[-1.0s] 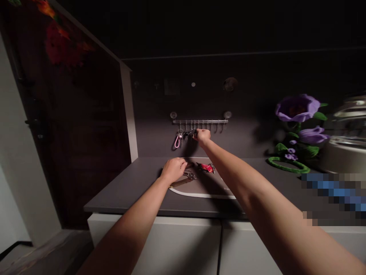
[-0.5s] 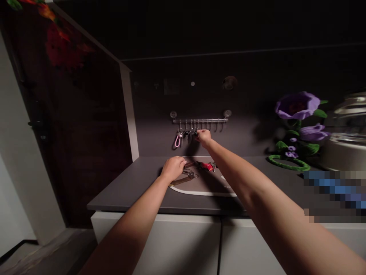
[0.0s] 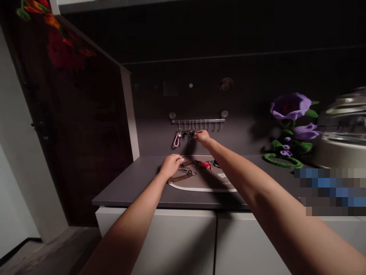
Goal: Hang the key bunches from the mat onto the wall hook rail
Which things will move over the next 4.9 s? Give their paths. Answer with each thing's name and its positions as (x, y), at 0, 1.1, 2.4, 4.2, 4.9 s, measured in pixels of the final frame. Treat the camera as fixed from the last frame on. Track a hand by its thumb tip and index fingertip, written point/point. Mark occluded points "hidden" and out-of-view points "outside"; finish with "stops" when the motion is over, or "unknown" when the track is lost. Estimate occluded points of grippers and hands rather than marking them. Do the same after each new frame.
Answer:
key bunch with long patterned brown strap: (183, 176) hidden (184, 170) (197, 138) (195, 138)
left hand: (182, 159)/(183, 162) (191, 176)/(192, 173) (192, 160)/(192, 161) (179, 149)/(180, 151) (174, 146)/(175, 148)
right hand: (193, 134)/(194, 133) (196, 167)/(197, 168) (195, 164)/(194, 162) (200, 127)/(201, 130) (197, 128)/(198, 130)

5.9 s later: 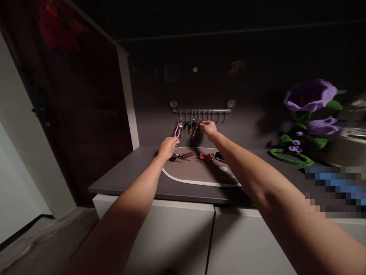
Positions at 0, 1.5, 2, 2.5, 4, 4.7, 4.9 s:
small silver key bunch: hidden (179, 156) (187, 152) (191, 156) (205, 127) (201, 123) (201, 123)
left hand: (178, 141)/(179, 144) (179, 151)/(181, 151) (185, 145)/(184, 144) (191, 148)/(188, 147) (194, 151)/(193, 156) stops

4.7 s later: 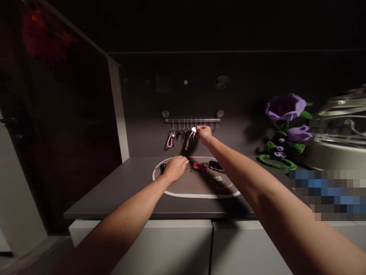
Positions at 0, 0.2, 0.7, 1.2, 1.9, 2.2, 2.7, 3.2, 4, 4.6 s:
black keys with brown leather tag: (164, 167) (164, 167) (164, 167) (164, 167) (164, 167) (164, 167) (164, 167) (172, 167) (172, 164) (174, 162)
left hand: (187, 162)/(187, 166) (187, 162)/(187, 166) (186, 161)/(186, 166) (186, 161)/(186, 166) (181, 159)/(182, 160) (170, 155)/(172, 155) (169, 164)/(170, 164) (169, 164)/(169, 166) (170, 153)/(173, 156) (169, 151)/(172, 152)
right hand: (196, 128)/(197, 128) (196, 128)/(196, 128) (196, 129)/(196, 130) (196, 130)/(196, 132) (196, 137)/(198, 132) (191, 148)/(190, 143) (186, 163)/(183, 163) (185, 164)/(182, 164) (183, 164)/(180, 163) (180, 158)/(178, 156)

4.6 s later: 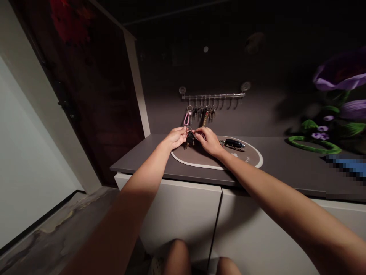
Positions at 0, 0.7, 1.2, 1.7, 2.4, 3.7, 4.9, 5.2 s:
black keys with brown leather tag: (191, 138) (194, 140) (203, 130) (211, 122) (219, 115) hidden (220, 118) (220, 118)
left hand: (186, 128)/(188, 129) (193, 129)/(192, 131) (201, 120)/(200, 121) (208, 127)/(209, 128) (205, 133)/(206, 136) (206, 136)/(208, 138) (210, 144)/(211, 144) (211, 143)/(212, 144)
right hand: (196, 134)/(195, 133) (197, 133)/(196, 134) (205, 122)/(203, 123) unknown

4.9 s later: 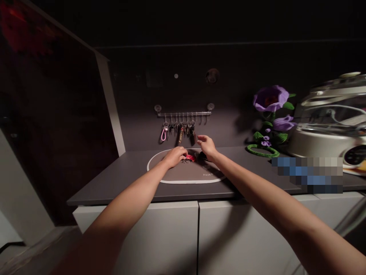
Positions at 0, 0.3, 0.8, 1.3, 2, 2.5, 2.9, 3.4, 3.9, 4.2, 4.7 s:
dark key bunch with metal ring: (185, 160) (185, 160) (186, 158) (184, 153) (185, 149) (186, 149) (187, 149) (191, 150) (193, 141) (196, 131) (197, 129)
left hand: (186, 157)/(187, 157) (187, 156)/(187, 157) (186, 153)/(186, 154) (183, 146)/(181, 147) (183, 144)/(182, 144) (183, 143)/(181, 144) (184, 143)/(181, 144) (189, 147)/(186, 147) stops
right hand: (198, 141)/(196, 137) (197, 147)/(194, 143) (195, 153)/(190, 151) (194, 153)/(189, 152) (185, 152)/(186, 148) (188, 150)/(187, 150) (191, 147)/(191, 147) (191, 141)/(192, 142) (193, 130)/(196, 131) (197, 120)/(200, 122) (197, 119)/(199, 120)

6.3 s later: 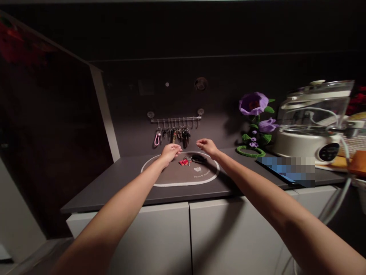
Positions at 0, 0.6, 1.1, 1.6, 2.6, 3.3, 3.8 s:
black car fob with keys: (198, 159) (196, 157) (197, 154) (198, 151) (198, 147) (191, 150) (193, 155)
left hand: (181, 148)/(181, 148) (187, 153)/(189, 153) (187, 154)/(190, 154) (188, 155)/(190, 155) (188, 147)/(188, 148) (182, 141)/(183, 141) (188, 143)/(188, 143)
right hand: (195, 144)/(197, 143) (199, 159)/(199, 159) (201, 150)/(201, 153) (203, 146)/(207, 150) (206, 143)/(207, 144) (199, 154)/(198, 149) (195, 146)/(192, 146)

